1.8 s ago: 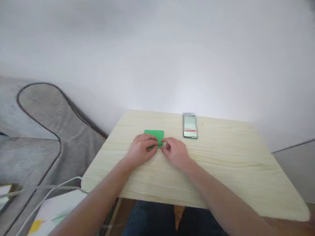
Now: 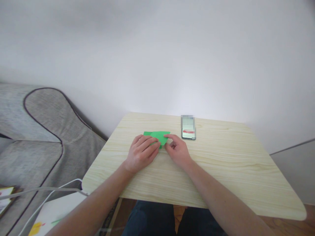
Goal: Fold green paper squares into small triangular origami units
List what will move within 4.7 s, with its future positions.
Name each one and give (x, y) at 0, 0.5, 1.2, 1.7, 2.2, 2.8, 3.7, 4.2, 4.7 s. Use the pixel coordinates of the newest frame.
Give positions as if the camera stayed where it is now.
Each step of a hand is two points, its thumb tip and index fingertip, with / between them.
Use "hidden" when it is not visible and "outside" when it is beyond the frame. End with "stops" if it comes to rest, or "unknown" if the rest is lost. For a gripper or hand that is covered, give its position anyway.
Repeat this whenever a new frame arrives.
green paper sheet: (159, 138) (164, 134) (184, 153) (188, 161) (186, 165) (187, 163) stops
left hand: (156, 149)/(161, 146) (159, 146)/(155, 133) (156, 149)/(156, 142) (182, 170)/(185, 169) (177, 172)/(181, 173) (177, 170)/(178, 164) (178, 166)/(179, 162) stops
right hand: (167, 145)/(164, 137) (171, 140)/(170, 137) (194, 163)/(192, 156) (196, 176)/(194, 169) (197, 176)/(193, 173) (195, 166)/(194, 164) (192, 161)/(194, 162) stops

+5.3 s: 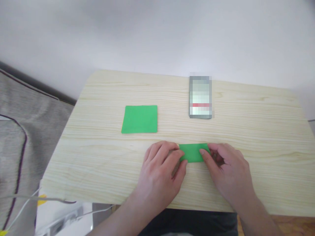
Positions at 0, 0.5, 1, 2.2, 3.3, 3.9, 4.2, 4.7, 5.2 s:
green paper sheet: (193, 153) (194, 153) (195, 153) (196, 154) (197, 153) (213, 209) outside (205, 196) (204, 183)
left hand: (184, 162)/(187, 156) (184, 162)/(188, 158) (184, 161)/(189, 154) (186, 162)/(189, 156) (185, 161)/(190, 159) (202, 201)/(197, 178) (215, 212)/(205, 206) (200, 188)/(188, 175) (194, 181)/(189, 170)
right hand: (203, 151)/(205, 151) (203, 150)/(206, 149) (204, 150)/(210, 138) (204, 159)/(216, 144) (216, 160)/(213, 156) (235, 210)/(230, 201) (239, 225)/(226, 213) (219, 211)/(211, 210) (234, 195)/(231, 163)

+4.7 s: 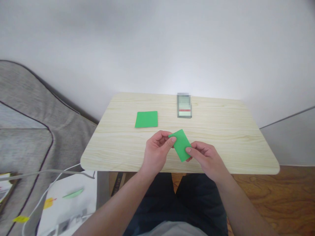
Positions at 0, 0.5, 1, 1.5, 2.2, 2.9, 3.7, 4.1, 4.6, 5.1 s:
green paper sheet: (181, 145) (182, 142) (181, 144) (183, 148) (189, 148) (190, 149) (186, 150) (182, 139) (176, 123) (178, 129)
left hand: (177, 138)/(173, 137) (176, 141)/(175, 138) (178, 142)/(171, 133) (181, 145)/(176, 144) (184, 146)/(183, 147) (184, 148)/(182, 148) (182, 146)/(180, 150) (183, 134)/(182, 138) (175, 120)/(172, 122) (178, 127)/(176, 128)
right hand: (187, 149)/(186, 155) (194, 143)/(195, 132) (188, 154)/(183, 151) (187, 157)/(182, 153) (188, 151)/(188, 153) (189, 151)/(196, 146) (190, 150)/(190, 154) (182, 139)/(182, 140) (176, 123)/(177, 123) (180, 126)/(180, 128)

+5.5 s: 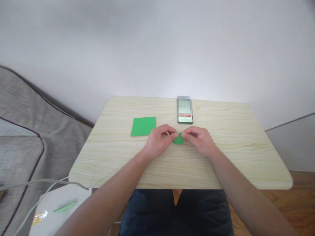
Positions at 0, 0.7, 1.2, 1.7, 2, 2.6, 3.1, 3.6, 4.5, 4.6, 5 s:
green paper sheet: (179, 138) (178, 139) (180, 135) (180, 135) (180, 135) (182, 131) (183, 139) (181, 132) stops
left hand: (179, 134)/(178, 135) (178, 134)/(176, 136) (178, 133)/(177, 136) (177, 134)/(176, 138) (178, 133)/(176, 137) (177, 132)/(175, 136) (180, 138)/(177, 143) (177, 132)/(176, 136) (176, 135)/(177, 130) stops
right hand: (182, 136)/(182, 136) (182, 136)/(182, 138) (185, 133)/(184, 135) (184, 133)/(185, 136) (185, 133)/(185, 137) (188, 130)/(188, 133) (187, 133)/(188, 136) (183, 137)/(184, 137) (186, 132)/(185, 133) (186, 132)/(185, 132) (186, 133)/(184, 129)

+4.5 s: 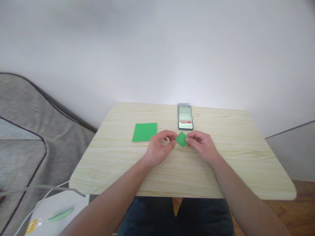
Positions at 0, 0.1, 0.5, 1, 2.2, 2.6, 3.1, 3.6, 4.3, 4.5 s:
green paper sheet: (182, 139) (182, 139) (182, 138) (182, 138) (186, 164) stops
left hand: (176, 141)/(177, 137) (177, 142)/(178, 137) (177, 143)/(179, 135) (178, 144)/(180, 137) (182, 182)/(184, 167) (183, 182)/(188, 174) (183, 179)/(187, 173) (182, 178)/(187, 174) (184, 180)/(189, 172) (184, 181)/(190, 172)
right hand: (186, 139)/(185, 140) (186, 139)/(185, 139) (186, 140)/(184, 136) (184, 141)/(181, 137) (196, 172)/(189, 171) (197, 174)/(192, 172) (193, 166)/(194, 164) (193, 164)/(195, 166) (193, 165)/(195, 167) (194, 164)/(196, 161)

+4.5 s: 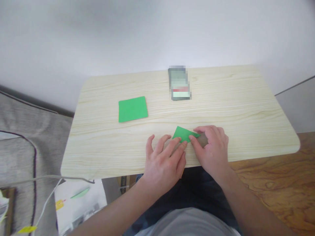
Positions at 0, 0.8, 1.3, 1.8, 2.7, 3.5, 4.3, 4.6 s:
green paper sheet: (184, 135) (185, 135) (185, 138) (186, 144) (189, 144) (190, 144) (187, 149) (187, 152)
left hand: (183, 154)/(189, 144) (186, 157)/(190, 145) (188, 162)/(192, 149) (193, 171)/(195, 154) (187, 159)/(192, 150) (185, 154)/(193, 143) (183, 170)/(190, 160) (183, 169)/(189, 164)
right hand: (193, 136)/(195, 133) (198, 137)/(195, 133) (200, 136)/(196, 135) (191, 140)/(195, 135) (195, 148)/(195, 139) (196, 149)/(196, 138) (194, 152)/(193, 143) (194, 154)/(191, 148)

